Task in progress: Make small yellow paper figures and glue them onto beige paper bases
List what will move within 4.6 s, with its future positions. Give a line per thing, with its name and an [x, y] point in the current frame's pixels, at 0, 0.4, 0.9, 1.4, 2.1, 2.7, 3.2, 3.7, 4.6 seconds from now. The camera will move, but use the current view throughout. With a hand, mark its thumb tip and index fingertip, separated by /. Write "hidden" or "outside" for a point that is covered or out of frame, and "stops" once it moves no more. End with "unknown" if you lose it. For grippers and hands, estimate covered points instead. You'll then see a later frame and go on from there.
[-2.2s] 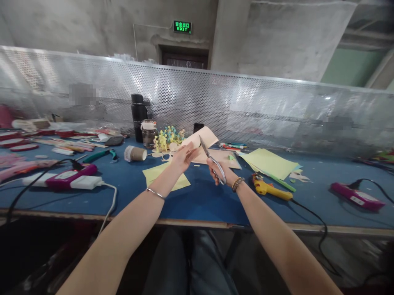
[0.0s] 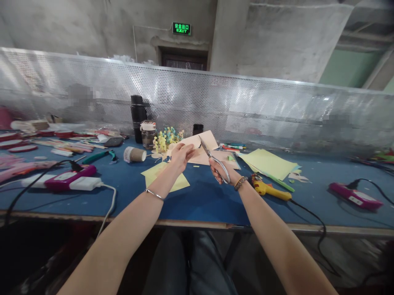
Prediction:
left hand: [195, 145]/[186, 147] [194, 145]/[185, 145] [192, 145]/[184, 144] [192, 144]/[184, 141] [197, 147]/[190, 142] [197, 147]/[190, 145] [196, 147]/[190, 144] [195, 146]/[190, 139] [193, 144]/[184, 135]

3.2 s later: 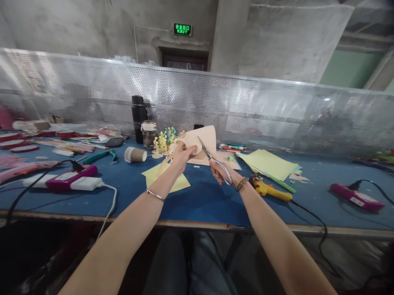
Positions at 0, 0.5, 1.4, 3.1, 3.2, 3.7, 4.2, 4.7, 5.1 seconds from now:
beige paper sheet with cutouts: [200, 140] [201, 142] [202, 142] [207, 150] stops
left hand: [197, 147]/[190, 144] [196, 146]/[191, 139] [194, 144]/[185, 135] [199, 148]/[191, 137] [199, 148]/[192, 137] [199, 148]/[191, 136] [198, 148]/[190, 135] [196, 147]/[187, 136] [189, 141]/[179, 141]

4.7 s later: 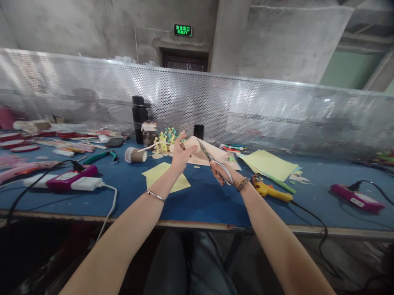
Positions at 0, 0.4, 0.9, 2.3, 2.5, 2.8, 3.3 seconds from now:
beige paper sheet with cutouts: [208, 149] [209, 148] [209, 150] [211, 151] [212, 152] [213, 153] [216, 154]
left hand: [196, 147]/[187, 137] [190, 141]/[180, 141] [195, 143]/[194, 144] stops

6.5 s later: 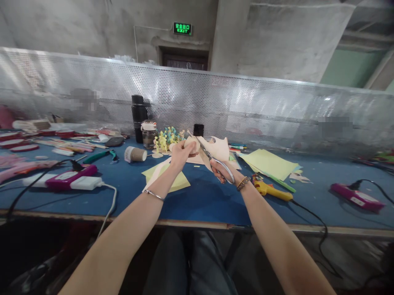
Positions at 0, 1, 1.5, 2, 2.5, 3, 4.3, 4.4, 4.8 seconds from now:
beige paper sheet with cutouts: [215, 151] [209, 154] [206, 157] [202, 162] [201, 165] [200, 165] [199, 168] stops

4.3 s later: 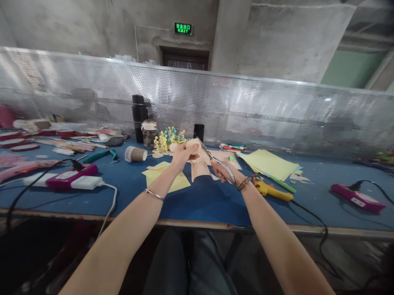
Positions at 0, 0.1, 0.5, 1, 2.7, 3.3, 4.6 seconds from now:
silver scissors: [213, 158] [213, 158] [213, 158] [212, 160] [213, 161] [214, 162] [216, 168]
left hand: [199, 145]/[196, 147] [199, 145]/[197, 146] [198, 144]/[196, 146] [196, 143]/[195, 145] [197, 148]/[192, 152] [196, 149]/[193, 152] [193, 151]/[192, 147]
right hand: [211, 161]/[218, 173] [211, 161]/[218, 173] [211, 161]/[218, 172] [210, 162]/[216, 174] [212, 164]/[220, 175] [212, 165]/[221, 176] [222, 173]/[223, 169]

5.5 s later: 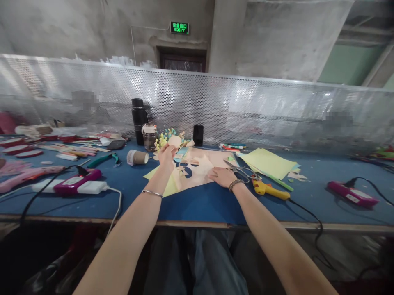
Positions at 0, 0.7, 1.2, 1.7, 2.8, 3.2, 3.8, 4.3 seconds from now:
beige paper sheet with cutouts: [197, 172] [199, 172] [214, 162] hidden [221, 143] [216, 153] [209, 169] [207, 169]
round beige paper base: [175, 142] [185, 144] [183, 150] [185, 151] [174, 144] [181, 149] [182, 155] hidden
left hand: [176, 147]/[172, 145] [184, 148]/[181, 144] [183, 155]/[180, 149] [182, 155]/[181, 155] [173, 148]/[171, 147] [177, 151]/[177, 150] [192, 161]/[192, 160] [203, 174]/[204, 170]
right hand: [209, 175]/[211, 170] [213, 174]/[212, 167] [235, 169]/[233, 162] unknown

